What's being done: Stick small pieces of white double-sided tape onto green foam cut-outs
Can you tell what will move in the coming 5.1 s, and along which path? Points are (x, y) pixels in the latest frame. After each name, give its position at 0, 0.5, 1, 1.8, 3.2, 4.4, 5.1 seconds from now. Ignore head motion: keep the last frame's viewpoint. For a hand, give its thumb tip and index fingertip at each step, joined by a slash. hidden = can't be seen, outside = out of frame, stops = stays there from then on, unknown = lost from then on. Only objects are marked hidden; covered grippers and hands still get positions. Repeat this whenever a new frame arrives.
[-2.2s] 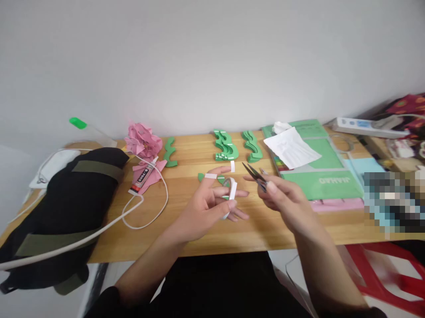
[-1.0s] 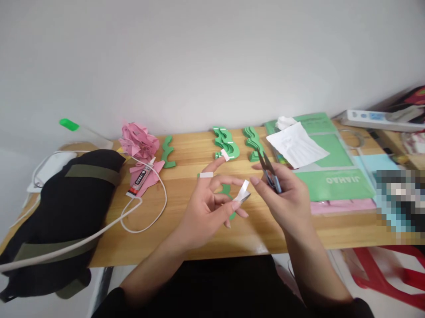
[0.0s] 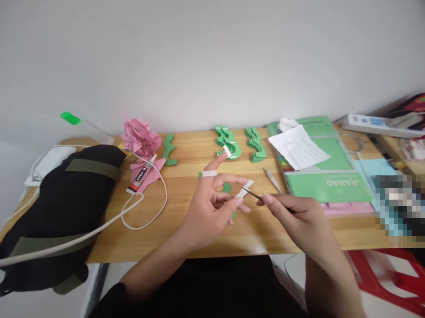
thread snips with blue handles: (258, 196) (263, 182) (266, 182) (258, 183) (252, 188) (244, 184) (243, 185)
white double-sided tape roll: (234, 206) (207, 170) (193, 150) stops
small white tape piece: hidden (200, 148) (217, 145) (241, 184) (236, 174) (236, 173) (235, 177)
small white tape piece: (227, 151) (175, 120) (200, 129) (224, 150) (223, 144) (221, 146) (222, 142)
left hand: (242, 196)/(221, 151) (203, 155)/(181, 121) (210, 151)/(201, 133) (237, 183)/(225, 150) (237, 174)/(223, 143) (237, 172)/(219, 145) (237, 177)/(224, 145)
right hand: (263, 198)/(266, 219) (266, 181)/(264, 195) (274, 178)/(256, 188) (241, 189)/(242, 193) (261, 184)/(243, 196) (250, 183)/(239, 201) (250, 187)/(243, 207)

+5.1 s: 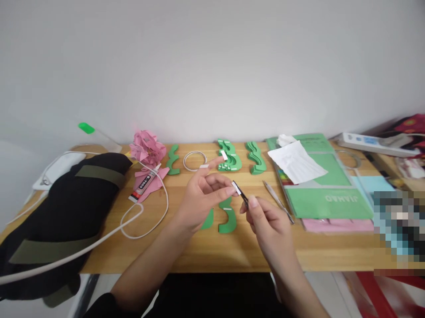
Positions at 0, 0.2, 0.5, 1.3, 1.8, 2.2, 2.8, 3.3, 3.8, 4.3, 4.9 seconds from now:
thread snips with blue handles: (243, 196) (244, 196) (251, 215) (241, 250) (245, 234) (263, 220) (240, 213) (263, 204) (252, 201) (250, 199) (247, 197)
small white tape piece: (236, 188) (235, 193) (238, 200) (230, 227) (226, 242) (245, 224) (248, 212) (251, 204) (237, 205) stops
small white tape piece: (224, 155) (226, 159) (218, 162) (219, 191) (205, 206) (209, 209) (216, 215) (213, 207) (207, 206) stops
left hand: (238, 188)/(226, 157) (238, 193)/(228, 161) (228, 193)/(221, 164) (225, 230)/(221, 194) (216, 245)/(207, 210) (230, 237)/(229, 211) (219, 231)/(220, 215) (214, 229)/(215, 212) (215, 229)/(209, 209) (216, 229)/(209, 208) (213, 227)/(206, 205)
right hand: (249, 197)/(242, 218) (251, 201)/(244, 219) (254, 219)/(249, 222) (238, 255)/(252, 259) (230, 240)/(233, 245) (249, 224)/(251, 229) (230, 221)/(243, 203) (247, 208)/(251, 208) (239, 203)/(246, 210) (237, 200)/(243, 207) (235, 201)/(237, 204)

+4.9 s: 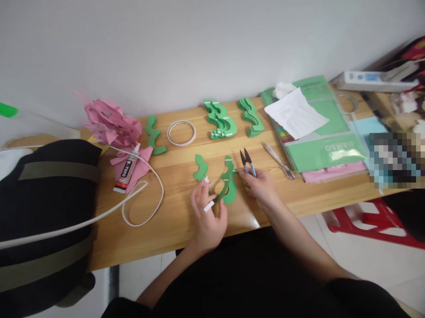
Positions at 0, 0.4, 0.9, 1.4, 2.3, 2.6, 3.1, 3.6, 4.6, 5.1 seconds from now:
thread snips with blue handles: (248, 163) (247, 163) (249, 163) (256, 165) (253, 169) (251, 171) (251, 173) (262, 174) (266, 170) (244, 173)
wavy green foam cut-out: (228, 180) (231, 172) (231, 166) (232, 167) (231, 168) (231, 168) (232, 168) (232, 168) (229, 163) (231, 171)
small white tape piece: (207, 179) hidden hidden hidden hidden hidden hidden hidden (213, 142) (213, 150)
left hand: (218, 200)/(207, 182) (231, 178)/(227, 148) (220, 169)/(225, 136) (222, 170)/(223, 138) (223, 170)/(222, 139) (223, 170)/(222, 139) (225, 168)/(222, 138) (225, 169)/(223, 140) (229, 169)/(216, 145) (233, 186)/(227, 153)
right hand: (236, 170)/(238, 172) (237, 171)/(238, 172) (240, 171)/(237, 171) (245, 170)/(242, 171) (240, 176)/(238, 174) (238, 176)/(238, 175) (238, 178)/(237, 176) (254, 181)/(248, 178) (264, 175)/(252, 174) (234, 181)/(241, 191)

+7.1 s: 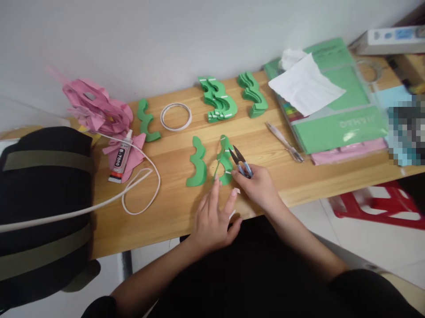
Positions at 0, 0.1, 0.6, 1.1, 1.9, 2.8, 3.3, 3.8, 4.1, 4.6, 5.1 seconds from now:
thread snips with blue handles: (241, 162) (240, 162) (237, 163) (237, 162) (260, 165) (265, 159) (261, 174) (265, 167) (246, 171) (247, 172) (253, 175)
small white tape piece: hidden hidden hidden hidden hidden (246, 174) (240, 191) (242, 185) (228, 185) (228, 186) (235, 194)
left hand: (238, 216)/(237, 190) (238, 216)/(237, 191) (238, 216)/(237, 191) (238, 215)/(238, 190) (238, 211)/(234, 182) (241, 199)/(243, 180) (234, 206)/(241, 193) (221, 207)/(227, 191) (229, 208)/(230, 192) (230, 209)/(229, 192) (229, 192)/(234, 189)
right hand: (232, 171)/(240, 180) (232, 172)/(241, 181) (229, 171)/(239, 180) (230, 171)/(240, 179) (248, 170)/(249, 181) (254, 167)/(247, 172) (244, 189)/(244, 183) (246, 181)/(250, 186) (231, 183)/(238, 188) (232, 186)/(237, 186) (241, 189)/(243, 196)

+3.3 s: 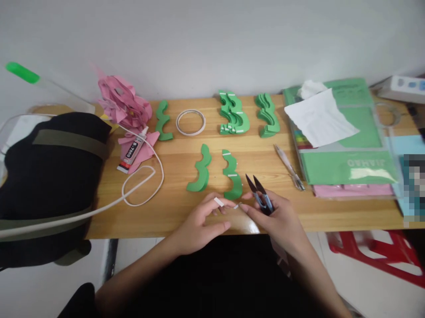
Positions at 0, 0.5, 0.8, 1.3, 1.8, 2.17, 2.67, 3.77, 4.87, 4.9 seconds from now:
thread snips with blue handles: (260, 194) (265, 189) (246, 189) (246, 190) (252, 195) (254, 198) (287, 174) (292, 162) (259, 172) (259, 172)
small white tape piece: (236, 207) (240, 201) (226, 198) (226, 199) (231, 209) (237, 206) (249, 170) (255, 168) (252, 163) (252, 163)
left hand: (228, 220)/(237, 209) (215, 218)/(224, 203) (223, 220)/(226, 204) (224, 221)/(226, 204) (225, 206)/(231, 204) (236, 203)/(235, 197) (244, 173)/(232, 162) (252, 172)/(244, 165) (256, 165)/(236, 149) (256, 165)/(236, 149)
right hand: (241, 205)/(242, 200) (245, 199)/(247, 204) (230, 197)/(236, 203) (230, 200)/(234, 201) (238, 206)/(238, 212) (246, 202)/(245, 214) (274, 180)/(257, 174) (258, 171)/(258, 181) (271, 180)/(250, 191) (271, 180)/(251, 192)

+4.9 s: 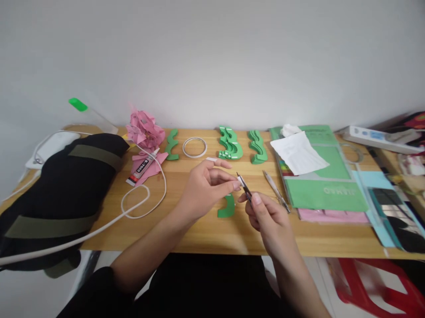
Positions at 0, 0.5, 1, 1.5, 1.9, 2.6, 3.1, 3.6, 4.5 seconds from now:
thread snips with blue handles: (246, 189) (244, 188) (244, 190) (248, 213) (239, 232) (238, 228) (234, 208) stops
small white tape piece: (240, 181) (238, 181) (238, 184) (236, 199) (230, 224) (218, 235) (220, 215) stops
left hand: (242, 182)/(229, 170) (240, 183)/(228, 170) (240, 185)/(230, 171) (224, 190)/(214, 165) (226, 222)/(228, 193) (212, 231)/(208, 206) (209, 232)/(217, 222) (218, 234)/(217, 218) (217, 234)/(217, 217)
right hand: (253, 195)/(240, 206) (251, 193)/(240, 206) (249, 194)/(240, 208) (248, 218)/(244, 214) (240, 240)/(242, 232) (224, 236)/(226, 234) (224, 214)/(228, 222) stops

